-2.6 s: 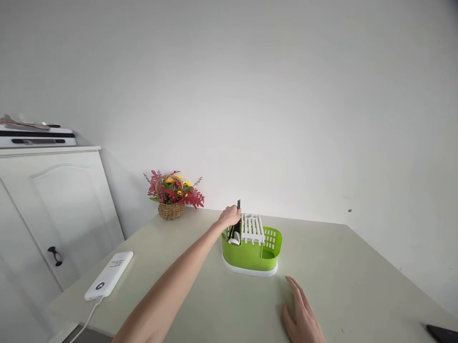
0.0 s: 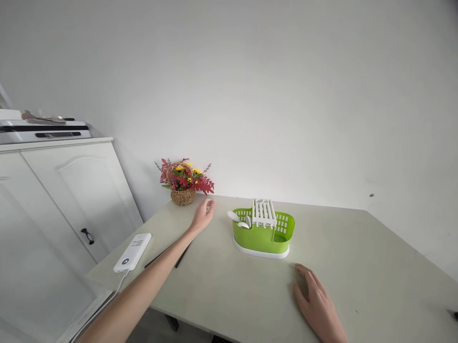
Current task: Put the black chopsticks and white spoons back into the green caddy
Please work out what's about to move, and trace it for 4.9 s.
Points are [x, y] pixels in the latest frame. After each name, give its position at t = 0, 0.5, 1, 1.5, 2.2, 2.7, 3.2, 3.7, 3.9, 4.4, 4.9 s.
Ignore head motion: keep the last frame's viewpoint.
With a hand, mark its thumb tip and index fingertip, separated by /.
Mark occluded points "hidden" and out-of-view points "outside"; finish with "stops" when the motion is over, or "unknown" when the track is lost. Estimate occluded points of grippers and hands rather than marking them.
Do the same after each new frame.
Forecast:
green caddy with white rack: [263, 231] [263, 231] [263, 231] [263, 231] [263, 231] [263, 231] [263, 231] [263, 231] [263, 231] [233, 211] [213, 209]
bunch of white spoons: [240, 221] [244, 222] [245, 223] [245, 220] [204, 223] [204, 251] [207, 253] [203, 249] stops
left hand: [213, 204]/[214, 203] [245, 211]/[249, 217] [253, 226]/[251, 223] [252, 222]/[250, 219] [208, 204]/[201, 213] [214, 235]/[205, 238] [217, 235]/[210, 237] [235, 204]/[232, 205] [286, 232]/[277, 215] [237, 202]/[240, 195] [212, 202]/[215, 194]

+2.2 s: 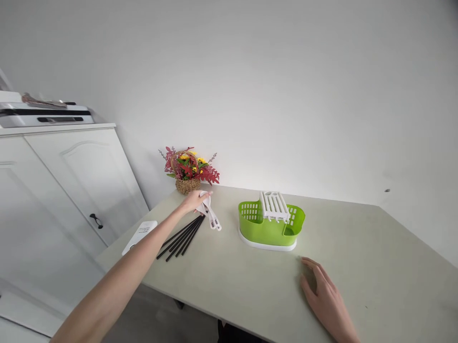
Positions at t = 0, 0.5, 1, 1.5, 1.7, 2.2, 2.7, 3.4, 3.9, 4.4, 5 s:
green caddy with white rack: [270, 223] [270, 223] [270, 223] [270, 223] [270, 223] [241, 201] [219, 198] stops
bunch of white spoons: [210, 212] [209, 240] [212, 241] [212, 237] stops
left hand: [214, 193]/[207, 202] [219, 224]/[210, 226] [222, 224]/[215, 225] [243, 194]/[239, 195] [298, 225]/[288, 207] [244, 192]/[247, 185] [218, 191]/[222, 183] [251, 275]/[252, 287] stops
right hand: [305, 277]/[301, 263] [306, 278]/[303, 265] [306, 279]/[303, 266] [306, 280]/[304, 266] [306, 278]/[304, 265] [306, 278]/[304, 265] [306, 277]/[303, 265] [308, 279]/[305, 271] [308, 280]/[305, 273] stops

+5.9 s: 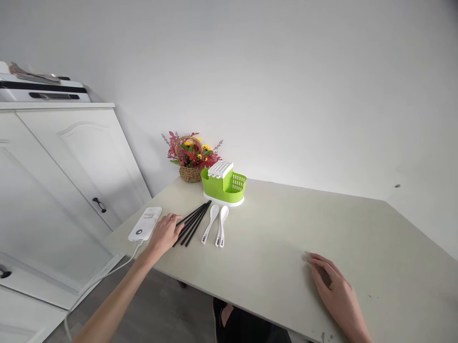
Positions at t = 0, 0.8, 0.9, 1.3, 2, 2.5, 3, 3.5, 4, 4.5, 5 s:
bunch of black chopsticks: [192, 222] [194, 222] [194, 221] [197, 219] [197, 221] [195, 222] [194, 223] [190, 221] [181, 212] [208, 212] [284, 234]
left hand: [181, 225]/[182, 220] [182, 222]/[180, 224] [182, 221]/[181, 224] [198, 228]/[190, 223] [197, 228]/[192, 223] [196, 225]/[192, 221] [197, 227]/[196, 222] [191, 224]/[194, 220] [185, 218]/[184, 213] [215, 206]/[215, 219] [283, 243]/[286, 243]
right hand: [313, 269]/[308, 265] [314, 267]/[308, 263] [314, 266]/[308, 262] [314, 266]/[308, 264] [314, 268]/[308, 263] [315, 270]/[309, 265] [314, 270]/[310, 263] [315, 270]/[310, 263] [315, 270]/[310, 263] [312, 268]/[306, 262] [277, 216]/[285, 240]

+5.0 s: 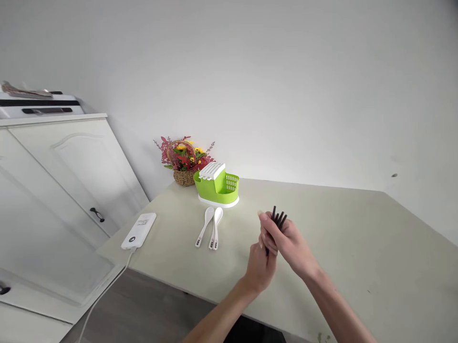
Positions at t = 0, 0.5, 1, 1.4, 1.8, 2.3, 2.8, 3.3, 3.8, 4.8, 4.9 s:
bunch of black chopsticks: [272, 233] [269, 230] [261, 239] [259, 245] [259, 250] stops
left hand: [275, 242]/[278, 242] [273, 247]/[270, 256] [264, 258]/[261, 235] [259, 254]/[256, 232] [256, 252]/[254, 231] [237, 246]/[239, 235] [214, 235]/[208, 225] [211, 227]/[205, 221] [210, 229]/[209, 229] [213, 234]/[215, 227] [213, 234]/[215, 226]
right hand: [260, 215]/[271, 239] [264, 208]/[264, 224] [252, 228]/[257, 225] [257, 225]/[258, 222] [264, 232]/[263, 225] [277, 264]/[274, 257] [277, 263]/[272, 256] [278, 263]/[274, 257] stops

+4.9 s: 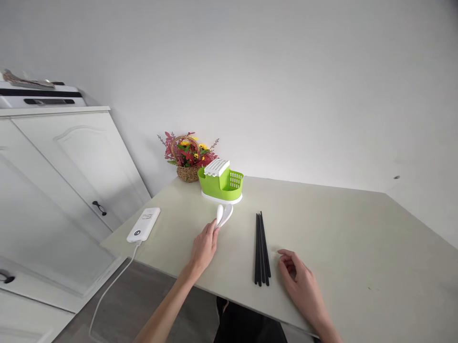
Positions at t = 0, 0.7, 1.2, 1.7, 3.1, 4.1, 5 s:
bunch of white spoons: [222, 218] [214, 216] [212, 216] [213, 216] [210, 217] [211, 220] [261, 237]
left hand: [217, 229]/[219, 221] [211, 226]/[214, 219] [209, 226]/[212, 218] [209, 226]/[213, 219] [208, 226]/[211, 219] [212, 228]/[212, 221] [257, 250]/[262, 236]
right hand: [280, 261]/[277, 256] [281, 261]/[278, 256] [280, 262]/[279, 258] [280, 262]/[278, 258] [280, 264]/[279, 259] [280, 264]/[279, 261] [279, 251]/[284, 234]

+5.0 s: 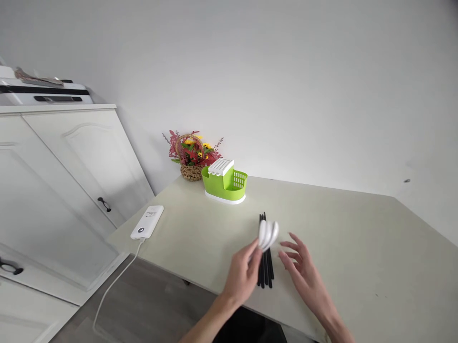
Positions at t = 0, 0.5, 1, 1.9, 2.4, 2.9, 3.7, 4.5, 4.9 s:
green caddy with white rack: [224, 182] [224, 182] [224, 182] [227, 182] [258, 185] [285, 193] stops
bunch of white spoons: [266, 238] [316, 260] [318, 272] [309, 268] [306, 268] [299, 267] [302, 264] [308, 263] [310, 263]
left hand: [261, 252]/[265, 238] [316, 286]/[300, 246] [240, 233]/[241, 227] [227, 171]/[227, 166] [263, 171]/[262, 170] [294, 186]/[296, 179] [241, 228]/[244, 224] [239, 243]/[243, 242] [240, 242]/[244, 243]
right hand: [283, 254]/[289, 236] [305, 230]/[308, 222] [307, 237]/[304, 237] [307, 236]/[301, 229] [305, 235]/[300, 231] [303, 239]/[297, 236] [303, 234]/[312, 243] [320, 235]/[322, 241] [329, 242]/[326, 244]

